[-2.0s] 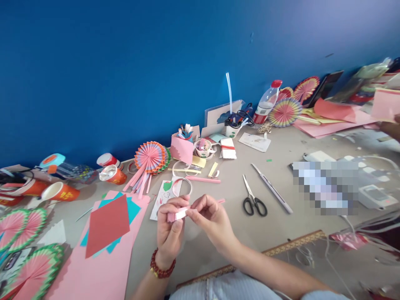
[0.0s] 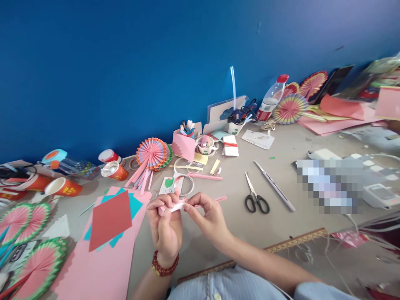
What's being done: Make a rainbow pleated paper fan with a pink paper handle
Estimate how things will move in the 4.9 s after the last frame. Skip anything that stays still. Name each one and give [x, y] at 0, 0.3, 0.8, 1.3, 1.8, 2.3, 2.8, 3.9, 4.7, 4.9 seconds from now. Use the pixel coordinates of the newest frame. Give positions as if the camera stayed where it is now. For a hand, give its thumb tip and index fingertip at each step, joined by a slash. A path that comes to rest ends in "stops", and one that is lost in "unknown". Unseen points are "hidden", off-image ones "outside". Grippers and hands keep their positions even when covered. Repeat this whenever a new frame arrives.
folded rainbow pleated paper fan: [171, 208] [172, 207] [171, 208] [177, 205] [181, 206] [181, 209] [180, 219] [185, 197] [187, 208] [185, 208]
white tape backing strip: [177, 207] [177, 206] [176, 208] [177, 209] hidden hidden hidden hidden [189, 206] [186, 208]
left hand: [169, 207]/[165, 208] [169, 207]/[166, 211] [166, 207]/[165, 212] [178, 206]/[165, 184] [173, 197]/[179, 192] [182, 207]/[171, 185] [174, 208]/[181, 203] [183, 200]/[184, 203] [185, 228]/[187, 199] [181, 211]/[185, 203]
right hand: [186, 204]/[188, 210] [184, 204]/[188, 209] [182, 204]/[189, 209] [187, 208]/[187, 208] [190, 212]/[189, 210] [191, 214]/[191, 212] [187, 228]/[186, 225] [188, 203]/[195, 199] [195, 208]/[193, 198] [191, 211]/[191, 205]

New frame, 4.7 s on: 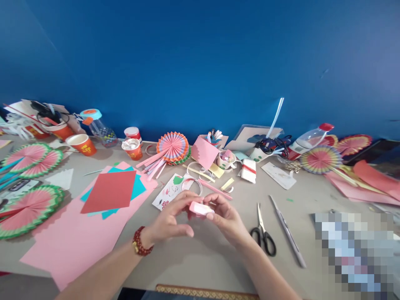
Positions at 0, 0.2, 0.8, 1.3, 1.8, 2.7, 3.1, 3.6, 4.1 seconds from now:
left hand: [196, 228]/[202, 200] [193, 209]/[198, 204] [194, 213]/[202, 204] [195, 217]/[204, 207] [195, 218]/[205, 208] stops
right hand: [208, 213]/[206, 202] [201, 214]/[200, 209] [205, 217]/[201, 214] [204, 216]/[202, 219] [204, 218]/[203, 219] [207, 219]/[206, 221] stops

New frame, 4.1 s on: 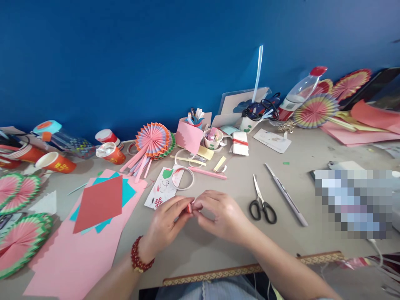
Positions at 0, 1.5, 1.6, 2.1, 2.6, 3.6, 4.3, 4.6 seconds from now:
folded rainbow pleated paper fan: [189, 208] [189, 207] [189, 207] [191, 209] [188, 205] [186, 207] [178, 198] [180, 201]
pink paper handle strip: hidden hidden hidden hidden hidden [211, 202] [197, 204] [199, 203]
left hand: [188, 211]/[196, 201] [189, 212]/[196, 201] [189, 212]/[197, 201] [190, 212]/[198, 204] [189, 211]/[194, 203] [179, 204]/[184, 195] [167, 196]/[170, 187] [169, 199]/[174, 191]
right hand: [198, 211]/[195, 214] [199, 211]/[195, 215] [199, 211]/[195, 214] [201, 212]/[198, 218] [198, 210]/[193, 213] [205, 202]/[204, 208] [208, 199]/[206, 201] [203, 202]/[201, 202]

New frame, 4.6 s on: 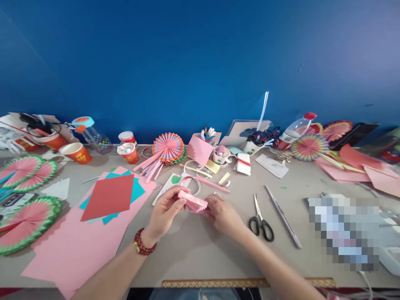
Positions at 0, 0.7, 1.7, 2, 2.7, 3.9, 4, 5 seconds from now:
folded rainbow pleated paper fan: [193, 202] [199, 208] [197, 202] [196, 203] stops
pink paper handle strip: [205, 209] [213, 202] [206, 202] [203, 204] [202, 204] [200, 207] stops
left hand: [184, 198]/[188, 192] [191, 207]/[195, 200] [191, 207]/[196, 196] [192, 206]/[197, 196] [193, 207]/[197, 197] [192, 205]/[195, 198] [192, 204]/[194, 197] [189, 204]/[191, 200]
right hand: [207, 211]/[205, 211] [213, 203]/[213, 202] [219, 206]/[208, 200] [216, 207]/[205, 201] [215, 206]/[202, 201] [207, 211]/[201, 203] [205, 212]/[199, 202] [202, 212]/[196, 203]

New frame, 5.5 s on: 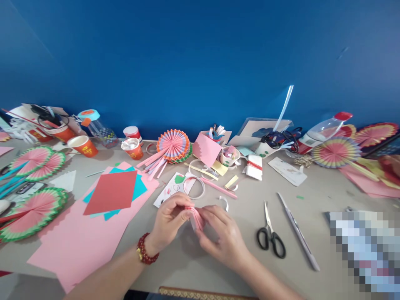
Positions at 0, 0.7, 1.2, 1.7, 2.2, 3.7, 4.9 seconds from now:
folded rainbow pleated paper fan: [195, 217] [191, 217] [186, 212] [189, 213] [187, 211] [195, 230] [200, 209]
pink paper handle strip: [199, 223] [197, 228] [193, 238] [189, 237] [183, 223] [176, 248] [186, 236]
pink paper handle strip: [219, 187] [219, 187] [214, 188] [212, 202] [200, 217] [208, 206] [207, 204]
left hand: [191, 210]/[192, 208] [190, 205]/[197, 213] [185, 201]/[191, 202] [189, 203]/[192, 208] [187, 206]/[189, 200] [200, 218]/[204, 196] [204, 219]/[202, 212]
right hand: [200, 227]/[195, 214] [197, 229]/[197, 216] [221, 189]/[220, 192] [212, 202]/[212, 193] [204, 212]/[205, 218] [201, 216]/[196, 208] [208, 215]/[202, 215]

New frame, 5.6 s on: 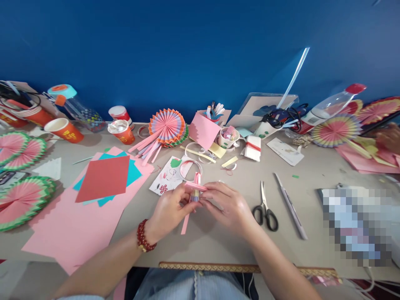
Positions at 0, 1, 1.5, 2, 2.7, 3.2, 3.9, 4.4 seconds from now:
right hand: [205, 198]/[199, 200] [204, 199]/[201, 201] [204, 199]/[201, 201] [206, 199]/[202, 202] [207, 198]/[204, 204] [209, 200]/[207, 204] [208, 200]/[206, 205] [206, 198]/[203, 201]

